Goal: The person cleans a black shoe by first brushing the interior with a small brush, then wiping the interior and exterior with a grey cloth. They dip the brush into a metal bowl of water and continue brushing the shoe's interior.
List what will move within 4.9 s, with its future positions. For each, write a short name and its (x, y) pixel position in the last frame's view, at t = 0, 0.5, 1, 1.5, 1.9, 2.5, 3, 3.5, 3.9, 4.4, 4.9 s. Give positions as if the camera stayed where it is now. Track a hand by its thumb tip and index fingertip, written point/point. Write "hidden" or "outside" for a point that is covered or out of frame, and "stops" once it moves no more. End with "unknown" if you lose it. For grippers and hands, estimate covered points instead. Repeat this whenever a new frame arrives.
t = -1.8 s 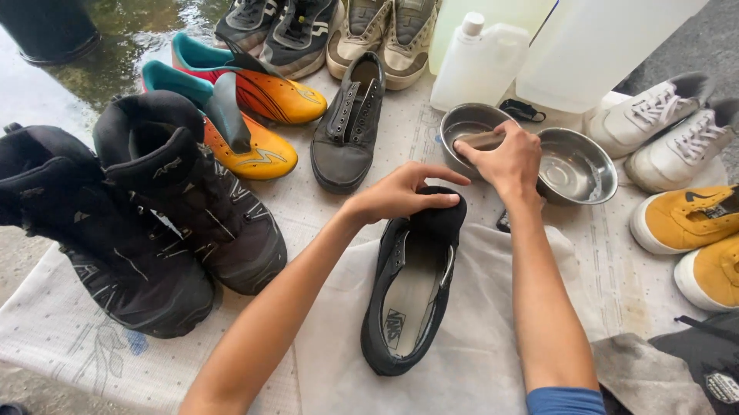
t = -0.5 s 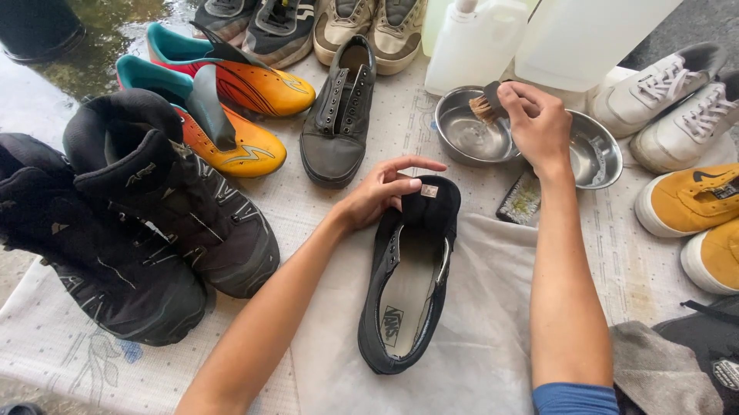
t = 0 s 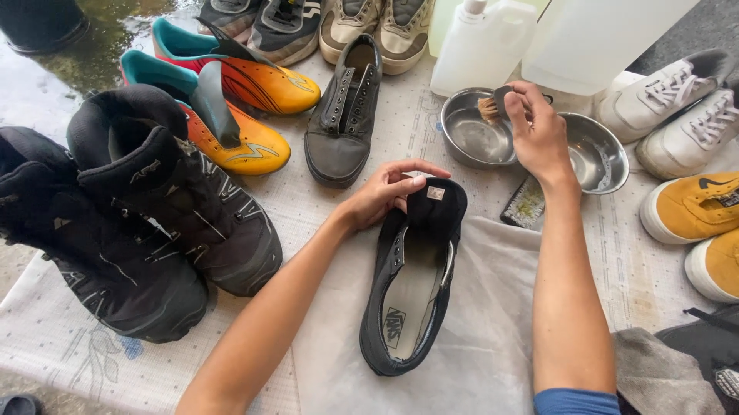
small wooden brush with tan bristles: (498, 104) (499, 101) (526, 85) (523, 92) (509, 110) (512, 90) (509, 104) (501, 103) (541, 70) (508, 106) (526, 87)
right hand: (510, 95)/(506, 87) (513, 91)/(514, 79) (531, 86)/(525, 75) (529, 90)/(529, 82) (514, 98)/(514, 91) (500, 91)/(526, 75) (507, 97)/(528, 81) (503, 93)/(513, 90) (533, 76)/(554, 57) (494, 107)/(515, 92) (516, 84)/(533, 74)

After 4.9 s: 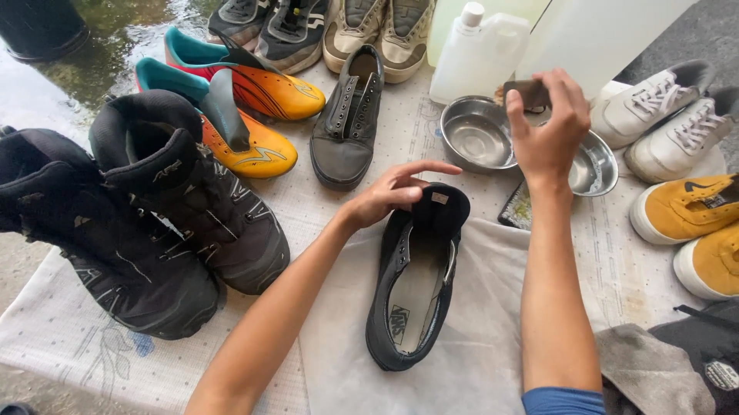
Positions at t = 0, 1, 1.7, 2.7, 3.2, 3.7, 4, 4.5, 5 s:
small wooden brush with tan bristles: (521, 95) (505, 115) (510, 104) (511, 108) (502, 121) (502, 108) (499, 124) (522, 96) (515, 93)
left hand: (425, 194)/(460, 174) (454, 217)/(465, 183) (465, 197)/(474, 172) (452, 183)/(466, 187) (445, 194)/(459, 180) (446, 200)/(456, 177) (446, 193)/(456, 184) (447, 189)/(459, 186) (450, 181)/(469, 193)
right hand: (512, 92)/(528, 83) (496, 112)/(509, 101) (500, 100)/(520, 87) (508, 100)/(516, 99) (496, 103)/(503, 112) (497, 101)/(514, 93) (497, 106)/(509, 103) (507, 93)/(514, 100) (505, 96)/(523, 81)

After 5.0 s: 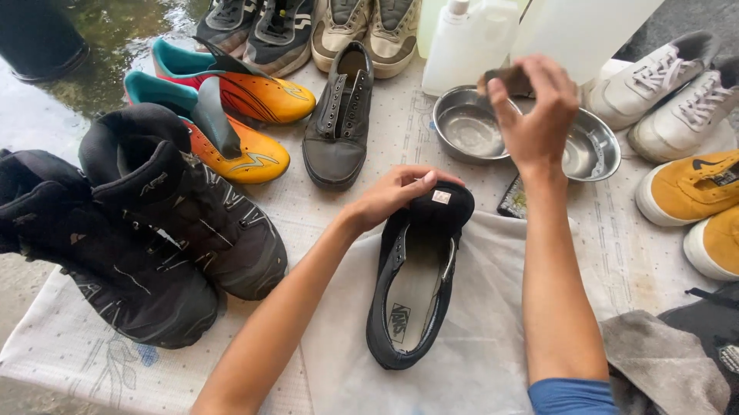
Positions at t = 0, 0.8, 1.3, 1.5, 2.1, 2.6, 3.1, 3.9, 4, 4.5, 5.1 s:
small wooden brush with tan bristles: (503, 82) (495, 109) (500, 96) (511, 82) (502, 98) (500, 100) (499, 103) (500, 94) (508, 89) (526, 87) (502, 90)
left hand: (440, 176)/(462, 186) (422, 188)/(434, 170) (418, 179)/(434, 161) (416, 185)/(438, 161) (460, 185)/(466, 172) (469, 220)/(475, 178) (469, 209)/(466, 173) (449, 191)/(459, 180) (446, 181)/(455, 176) (445, 176)/(459, 165) (424, 191)/(440, 175)
right hand: (493, 85)/(512, 69) (487, 97)/(496, 91) (487, 89)/(509, 81) (494, 82)/(517, 71) (490, 90)/(510, 79) (489, 90)/(508, 81) (489, 94)/(506, 87) (488, 91)/(509, 77) (493, 91)/(509, 83) (519, 79)/(532, 71) (493, 85)/(503, 72)

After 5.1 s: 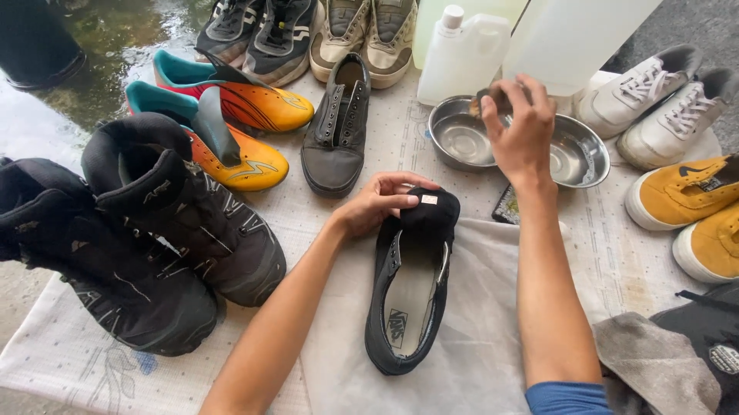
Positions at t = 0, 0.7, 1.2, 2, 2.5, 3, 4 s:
black Vans canvas shoe: (412, 280) (455, 286) stops
small wooden brush with tan bristles: (492, 103) (524, 123) (494, 125) (567, 145) (559, 150) (606, 117) (592, 128)
left hand: (419, 200)/(434, 184) (457, 200)/(471, 183) (446, 200)/(457, 180) (450, 227)/(464, 182) (445, 221)/(462, 184) (448, 227)/(465, 188) (449, 232)/(465, 188)
right hand: (483, 97)/(493, 85) (515, 119)/(527, 106) (478, 122)/(492, 108) (557, 136)/(573, 128) (545, 144)/(561, 136) (603, 113)/(615, 106) (593, 118)/(599, 117)

